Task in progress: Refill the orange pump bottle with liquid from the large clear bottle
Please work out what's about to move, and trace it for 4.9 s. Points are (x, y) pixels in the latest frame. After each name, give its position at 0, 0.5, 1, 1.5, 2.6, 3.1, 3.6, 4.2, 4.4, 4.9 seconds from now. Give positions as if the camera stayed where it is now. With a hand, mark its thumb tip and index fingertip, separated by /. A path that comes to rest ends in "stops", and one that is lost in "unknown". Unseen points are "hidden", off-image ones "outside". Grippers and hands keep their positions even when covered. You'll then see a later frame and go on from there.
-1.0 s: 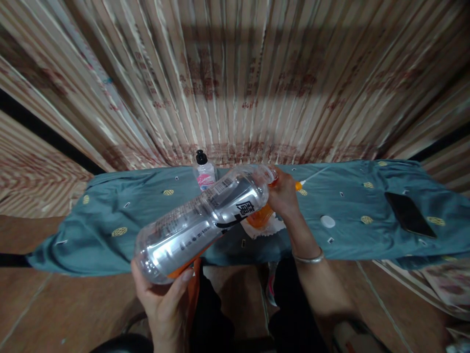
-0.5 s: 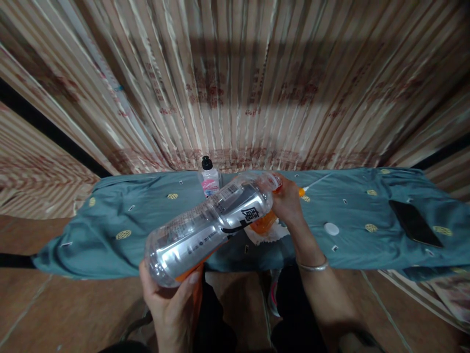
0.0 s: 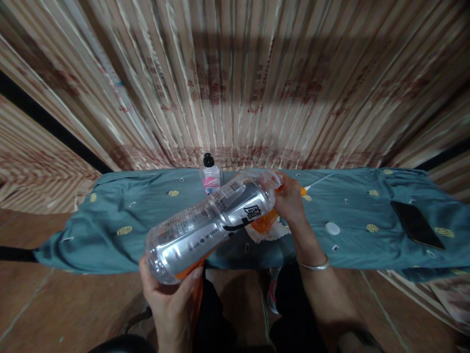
left hand: (203, 259)/(166, 243) (199, 259)/(161, 242) (200, 259)/(161, 239) (200, 258)/(160, 238) (197, 260)/(159, 242) (182, 256)/(159, 237) (175, 254)/(157, 236) (176, 254)/(157, 238) (178, 257)/(158, 238) (187, 265)/(158, 245)

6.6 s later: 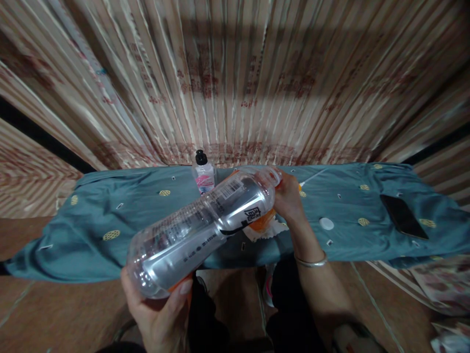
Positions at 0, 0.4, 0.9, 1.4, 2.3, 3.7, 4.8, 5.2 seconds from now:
left hand: (191, 271)/(153, 256) (191, 270)/(150, 254) (195, 271)/(150, 257) (197, 270)/(154, 253) (196, 269)/(144, 247) (195, 268)/(138, 242) stops

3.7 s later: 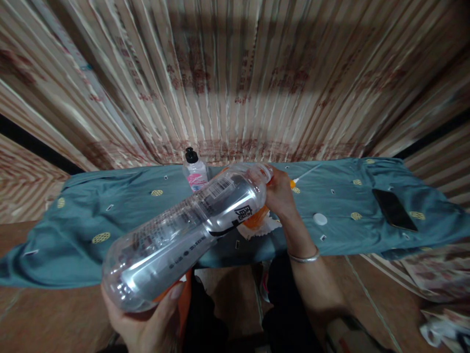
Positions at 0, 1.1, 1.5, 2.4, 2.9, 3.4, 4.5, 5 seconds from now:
left hand: (181, 270)/(121, 246) (183, 269)/(123, 245) (185, 270)/(122, 246) (186, 272)/(124, 249) (186, 269)/(129, 247) (185, 271)/(131, 250) stops
right hand: (248, 172)/(251, 181) (248, 171)/(251, 181) (248, 171)/(250, 181) (248, 171)/(251, 181) (248, 171)/(250, 181) (248, 171)/(251, 181) (248, 172)/(249, 180) (243, 173)/(249, 169)

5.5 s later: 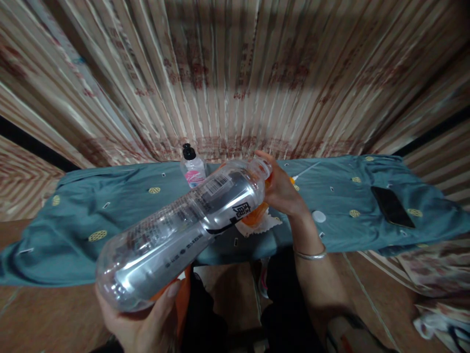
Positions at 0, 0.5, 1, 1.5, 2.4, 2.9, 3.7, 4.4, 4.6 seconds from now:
left hand: (187, 269)/(129, 249) (183, 269)/(124, 247) (182, 272)/(121, 247) (182, 271)/(119, 246) (184, 271)/(123, 249) (184, 272)/(125, 252) (182, 271)/(126, 258) stops
right hand: (240, 188)/(251, 153) (243, 187)/(246, 167) (241, 187)/(246, 173) stops

